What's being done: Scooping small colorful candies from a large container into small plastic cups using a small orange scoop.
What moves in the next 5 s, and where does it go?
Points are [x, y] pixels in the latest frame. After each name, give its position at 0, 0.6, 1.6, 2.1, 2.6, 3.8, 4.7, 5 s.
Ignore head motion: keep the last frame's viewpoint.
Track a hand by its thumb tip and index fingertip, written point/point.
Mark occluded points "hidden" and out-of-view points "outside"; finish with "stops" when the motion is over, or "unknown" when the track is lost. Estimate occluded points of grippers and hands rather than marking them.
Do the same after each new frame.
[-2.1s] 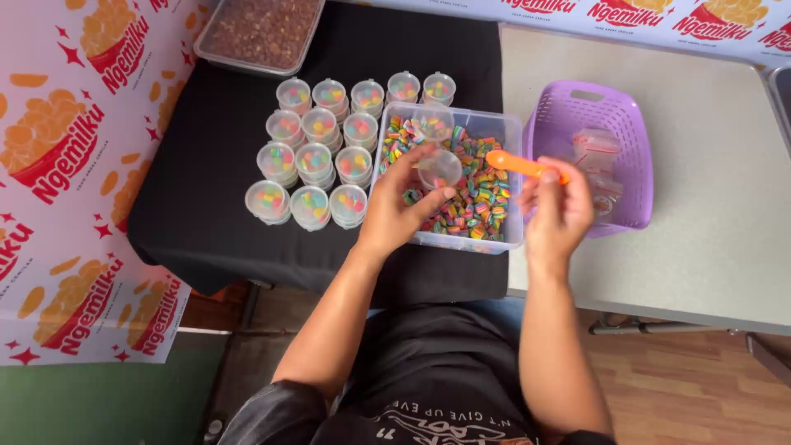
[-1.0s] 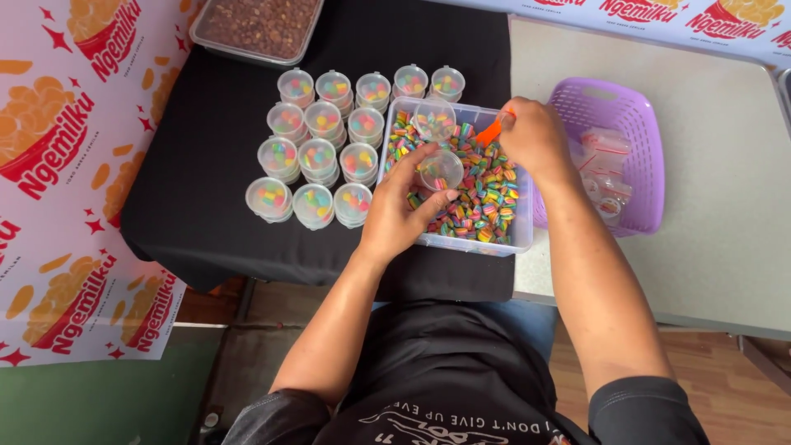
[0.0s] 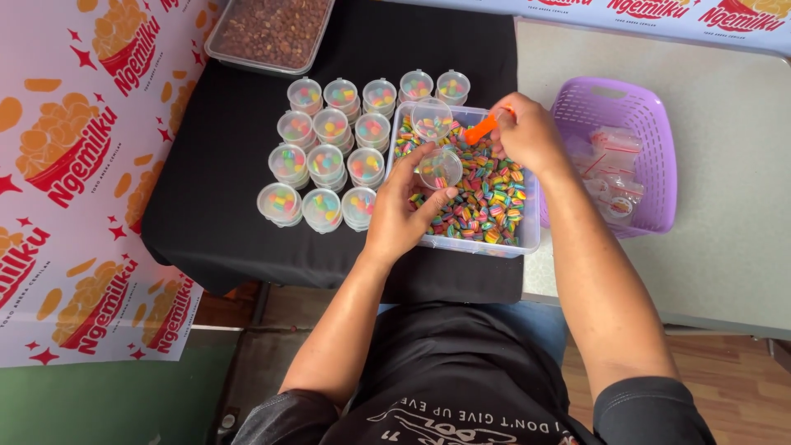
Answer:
small orange scoop: [483, 127] [480, 135] [487, 167] [475, 187] [472, 190] [527, 134] [497, 130] [500, 133]
small clear plastic cup with hinged lid: [439, 169] [434, 166] [446, 180] [456, 187] [455, 187] [443, 171] stops
left hand: [453, 193]/[429, 144] [450, 188]/[421, 139] [464, 203]/[446, 154] [472, 215]/[461, 163] [473, 211]/[457, 161] [461, 193]/[436, 146] stops
right hand: [500, 112]/[490, 117] [500, 120]/[490, 126] [520, 163]/[506, 157] [500, 183]/[490, 176] [498, 190]/[485, 183] [529, 131]/[530, 122] [503, 122]/[497, 121] [508, 124]/[502, 124]

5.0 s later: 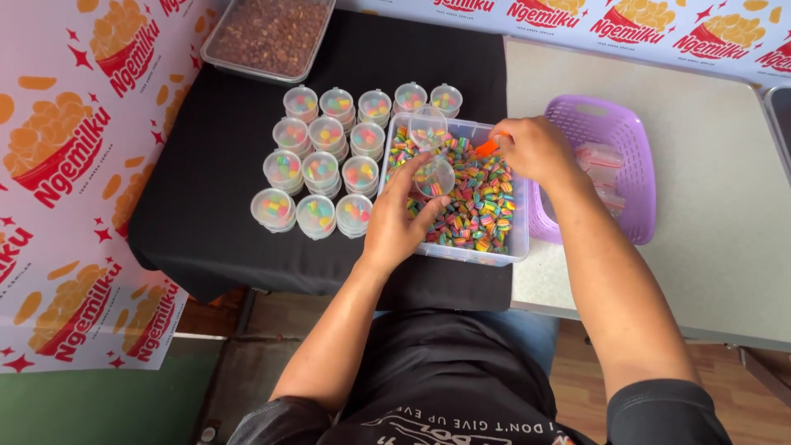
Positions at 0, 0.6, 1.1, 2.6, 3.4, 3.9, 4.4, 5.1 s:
small orange scoop: [489, 146] [493, 146] [485, 148] [482, 153] [468, 182] [459, 192] [455, 196] [486, 180]
small clear plastic cup with hinged lid: [433, 178] [433, 181] [433, 178] [430, 178] [441, 188] [444, 192] [443, 191] [440, 186]
left hand: [449, 202]/[427, 154] [448, 202]/[429, 157] [448, 202]/[429, 157] [447, 201]/[426, 156] [455, 211]/[437, 162] [461, 219]/[442, 169] [460, 213]/[441, 167] [451, 208]/[434, 164]
right hand: [497, 137]/[491, 138] [510, 133]/[498, 139] [501, 139]/[495, 142] [500, 143]/[490, 145] [498, 183]/[485, 175] [486, 193]/[473, 185] [483, 200]/[469, 191] [513, 199]/[503, 183]

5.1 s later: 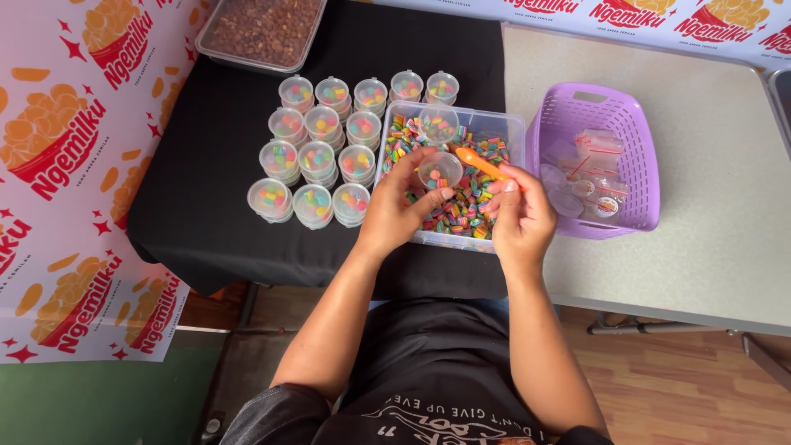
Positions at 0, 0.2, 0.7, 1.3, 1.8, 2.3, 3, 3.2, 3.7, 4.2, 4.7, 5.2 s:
small orange scoop: [484, 166] [496, 167] [499, 170] [492, 182] [485, 181] [477, 177] [493, 170] [490, 174] [483, 180] [473, 182] stops
small clear plastic cup with hinged lid: [439, 172] [430, 163] [428, 162] [431, 166] [433, 165] [431, 164] [433, 168] [438, 174] [449, 179] stops
left hand: [449, 194]/[432, 150] [442, 189]/[420, 141] [441, 185]/[415, 139] [448, 190]/[422, 140] [448, 189]/[423, 140] [447, 188]/[421, 139] [449, 191]/[424, 149] [456, 197]/[434, 151] [461, 205]/[446, 155] stops
right hand: [513, 184]/[502, 168] [519, 181]/[513, 167] [512, 180]/[521, 168] [509, 178]/[502, 171] [501, 174]/[494, 170] [493, 171]/[484, 168] [520, 173]/[510, 163] [518, 177]/[508, 166] [509, 181]/[499, 170] [496, 183]/[487, 176] [490, 186]/[482, 178] [487, 190]/[476, 180]

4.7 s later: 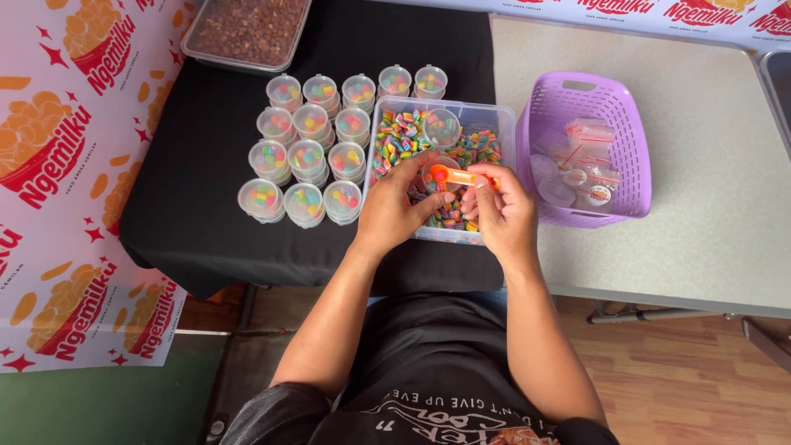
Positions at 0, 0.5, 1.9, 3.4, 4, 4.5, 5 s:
small orange scoop: [460, 177] [458, 176] [503, 167] [463, 124] [459, 125] [458, 120] [458, 143]
small clear plastic cup with hinged lid: [440, 177] [439, 175] [409, 150] [412, 153] [414, 154] [403, 147] [400, 146]
left hand: [455, 201]/[435, 152] [455, 200]/[435, 152] [422, 172]/[394, 130] [429, 176]/[398, 128] [432, 176]/[401, 128] [420, 168]/[385, 126] [416, 168]/[380, 124]
right hand: [480, 178]/[472, 170] [477, 181]/[465, 172] [520, 173]/[529, 164] [476, 118]/[467, 116] [480, 121]/[470, 117] [476, 118]/[468, 112] [462, 145]/[459, 125]

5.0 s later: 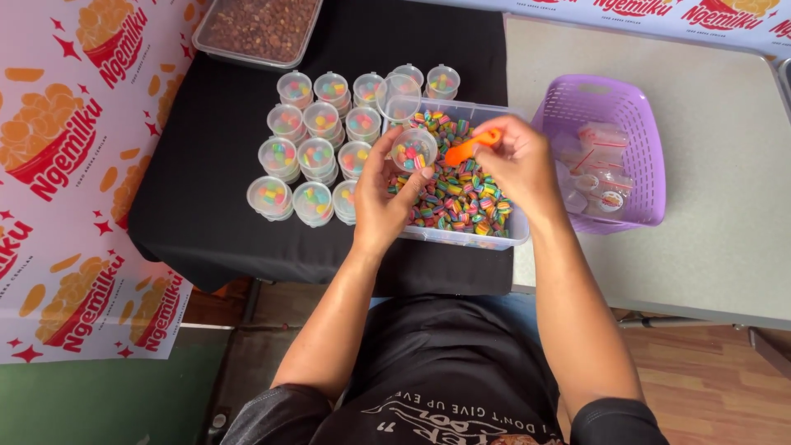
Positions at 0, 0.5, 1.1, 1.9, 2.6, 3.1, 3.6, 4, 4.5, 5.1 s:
small orange scoop: [471, 147] [437, 155] [435, 144] [429, 124] [490, 111] [494, 120] [492, 121] [495, 126] [486, 131] [479, 124]
small clear plastic cup with hinged lid: [413, 150] [394, 144] [394, 144] [385, 143] [407, 148] [412, 149] [417, 152] [418, 153] [424, 155] [428, 157]
left hand: [428, 172]/[393, 126] [413, 163]/[372, 124] [412, 161]/[371, 123] [400, 159]/[361, 124] [422, 168]/[385, 124] [427, 171]/[392, 127] [434, 175]/[402, 130] [435, 175]/[403, 131] [443, 177]/[410, 130] [447, 177]/[415, 132]
right hand: [475, 150]/[473, 129] [447, 158]/[438, 150] [432, 147]/[423, 142] [419, 134]/[413, 128] [495, 112]/[491, 108] [502, 118]/[498, 123] [500, 119]/[490, 124] [506, 122]/[494, 127] [508, 124]/[497, 122] [492, 123]/[481, 118]

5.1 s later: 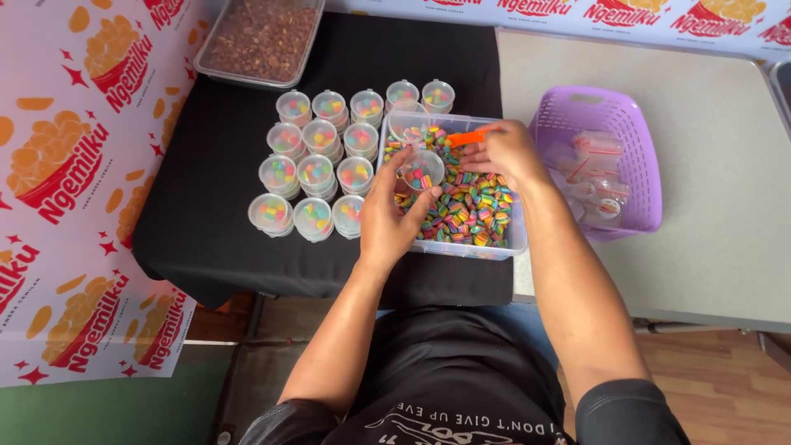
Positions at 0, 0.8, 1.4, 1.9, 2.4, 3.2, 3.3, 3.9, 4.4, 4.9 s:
small orange scoop: [468, 138] [464, 175] [467, 179] [461, 194] [446, 189] stops
small clear plastic cup with hinged lid: [421, 171] [434, 184] [439, 186] [429, 174] [456, 195] [463, 223] [466, 228] [469, 234] [470, 227] [465, 188]
left hand: [441, 190]/[408, 147] [454, 206]/[430, 162] [458, 206]/[434, 163] [449, 194]/[420, 152] [464, 221]/[440, 164] [458, 232]/[464, 207] [459, 236]/[469, 214] [471, 247]/[477, 218] [469, 248]/[465, 213] [452, 223]/[432, 167]
right hand: [485, 135]/[474, 130] [490, 176]/[475, 165] [490, 183]/[476, 173] [464, 203]/[458, 192] [480, 212]/[476, 177] [471, 226]/[483, 202] [475, 232]/[485, 208] [473, 242]/[491, 217] [466, 240]/[482, 219] [455, 207]/[465, 181]

